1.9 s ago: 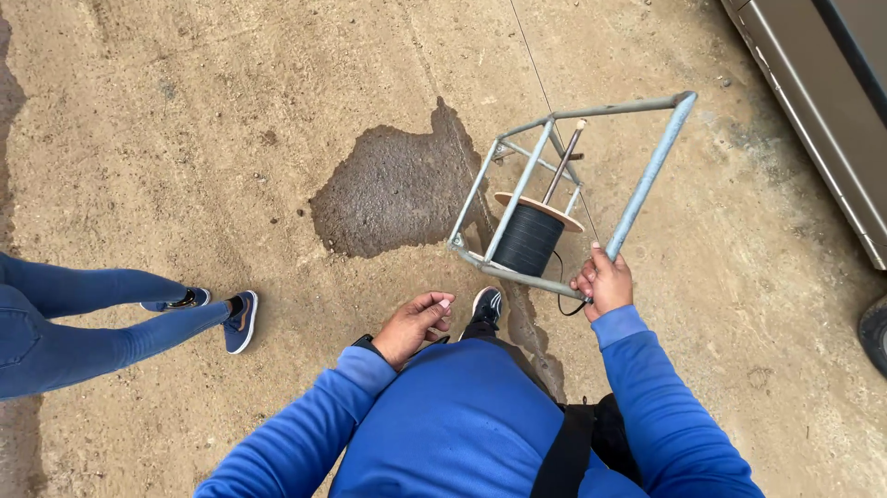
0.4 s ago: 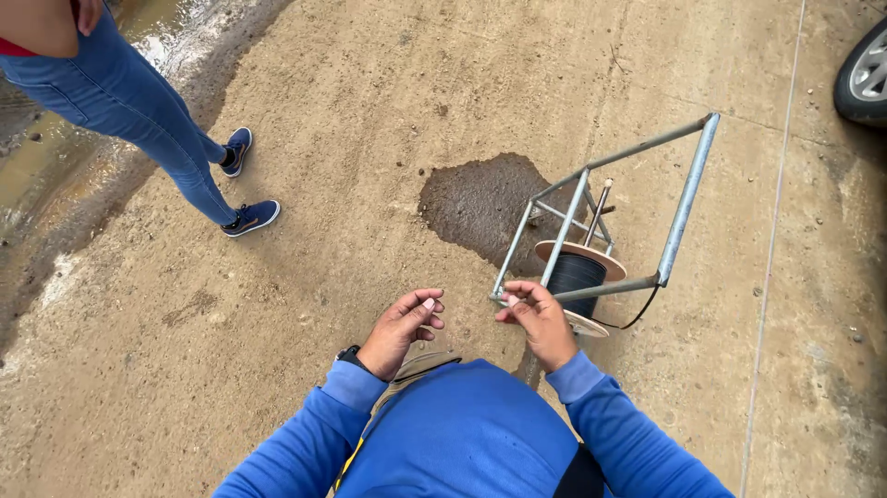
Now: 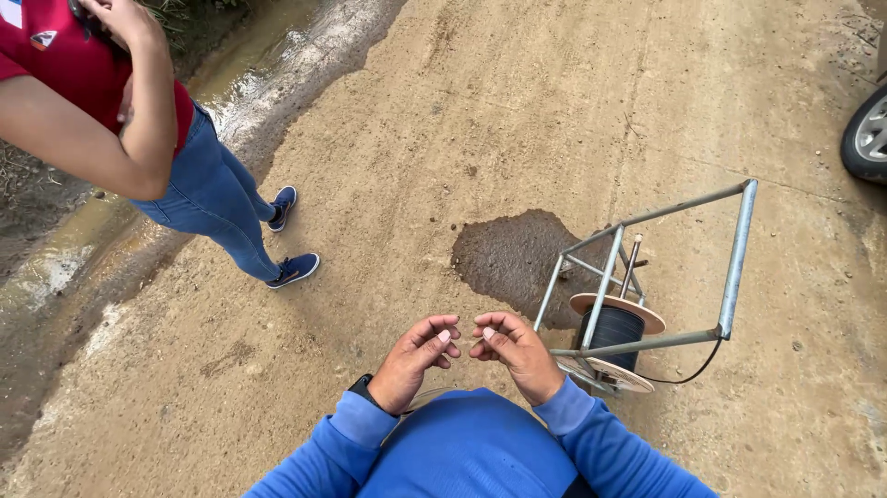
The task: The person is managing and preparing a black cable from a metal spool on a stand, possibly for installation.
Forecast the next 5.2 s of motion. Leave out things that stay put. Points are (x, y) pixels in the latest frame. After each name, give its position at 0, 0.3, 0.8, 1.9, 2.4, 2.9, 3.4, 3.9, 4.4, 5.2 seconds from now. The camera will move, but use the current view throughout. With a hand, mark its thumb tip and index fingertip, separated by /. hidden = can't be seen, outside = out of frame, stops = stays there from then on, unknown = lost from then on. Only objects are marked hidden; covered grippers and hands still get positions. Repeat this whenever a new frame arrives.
left hand: (444, 336)/(458, 323) (402, 312)/(419, 303) (435, 312)/(450, 306) (439, 286)/(454, 287) (448, 292)/(462, 295) (451, 296)/(463, 299) stops
right hand: (491, 332)/(479, 323) (450, 312)/(442, 304) (473, 322)/(466, 315) (469, 298)/(464, 293) (477, 307)/(472, 301) stops

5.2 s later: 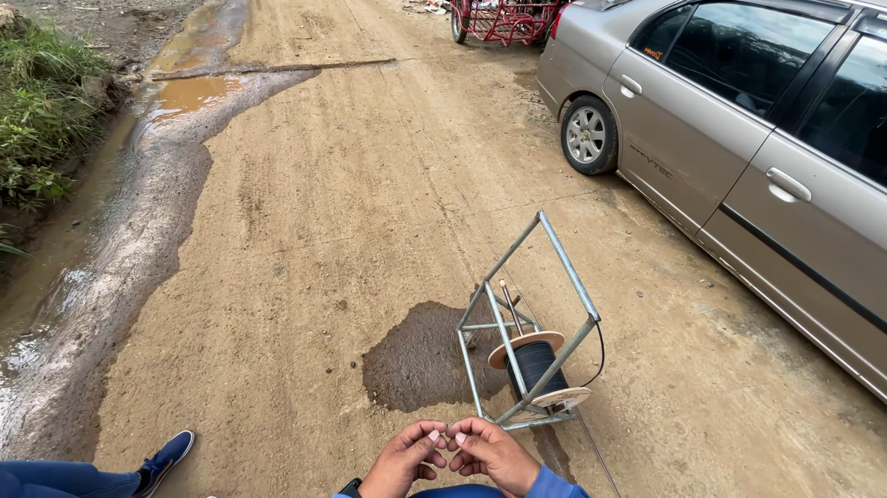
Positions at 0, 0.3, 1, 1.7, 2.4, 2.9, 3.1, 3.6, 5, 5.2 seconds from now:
right hand: (462, 434)/(452, 433) (461, 436)/(451, 434) (460, 435)/(448, 435) (462, 438)/(449, 438) (462, 440)/(450, 440) (461, 439)/(448, 440) (460, 439)/(448, 441) (461, 440)/(449, 441) (451, 449)/(436, 447) (451, 451)/(436, 448)

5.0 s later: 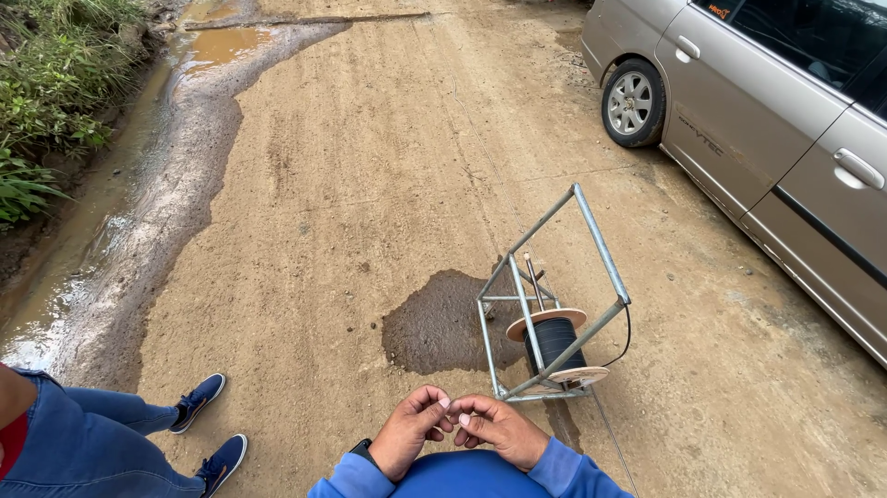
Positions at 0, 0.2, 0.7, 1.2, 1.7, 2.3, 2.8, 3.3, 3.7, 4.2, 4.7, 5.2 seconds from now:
left hand: (443, 402)/(447, 407) (451, 408)/(447, 409) (452, 409)/(445, 410) (453, 409)/(445, 410) (451, 411)/(443, 413) (433, 399)/(442, 388) (433, 401)/(440, 388) (436, 403)/(446, 399) (441, 404)/(446, 403) (450, 408)/(453, 413) (471, 412)/(473, 418) (448, 417)/(449, 425)
right hand: (463, 417)/(448, 413) (463, 418)/(448, 414) (462, 420)/(448, 416) (463, 419)/(447, 414) (462, 421)/(446, 416) (473, 395)/(456, 378) (470, 396)/(455, 388) (461, 414)/(444, 403) (461, 422)/(443, 401) (469, 432)/(448, 408) (489, 441)/(468, 411) (465, 446)/(443, 417)

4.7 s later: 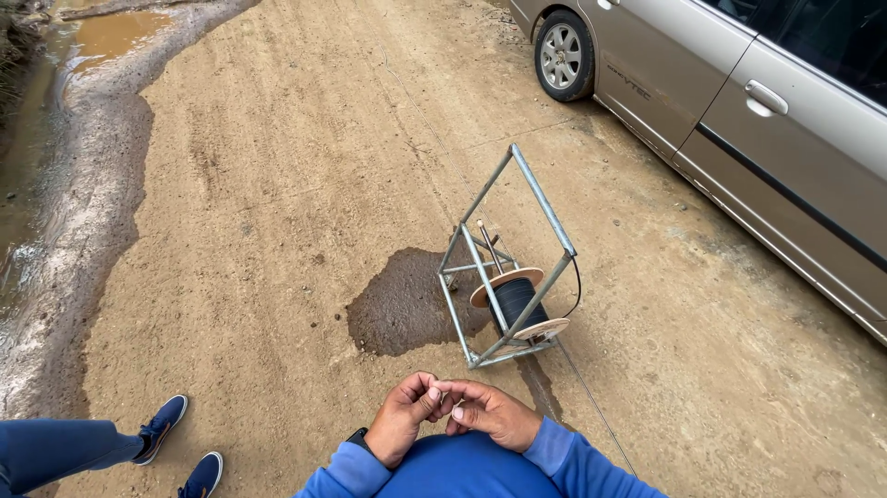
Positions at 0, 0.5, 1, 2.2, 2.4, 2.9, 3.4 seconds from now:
left hand: (438, 388)/(441, 393) (416, 396)/(418, 403) (405, 392)/(409, 394) stops
right hand: (457, 412)/(434, 388) (435, 421)/(411, 397) (426, 416)/(401, 390) stops

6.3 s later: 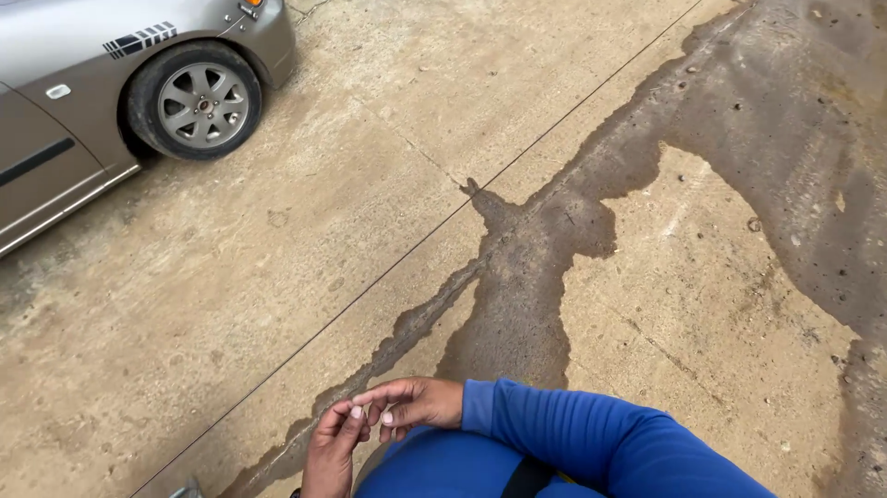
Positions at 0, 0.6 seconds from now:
left hand: (355, 411)/(363, 408) (323, 383)/(330, 377)
right hand: (385, 419)/(355, 402) (352, 380)/(323, 377)

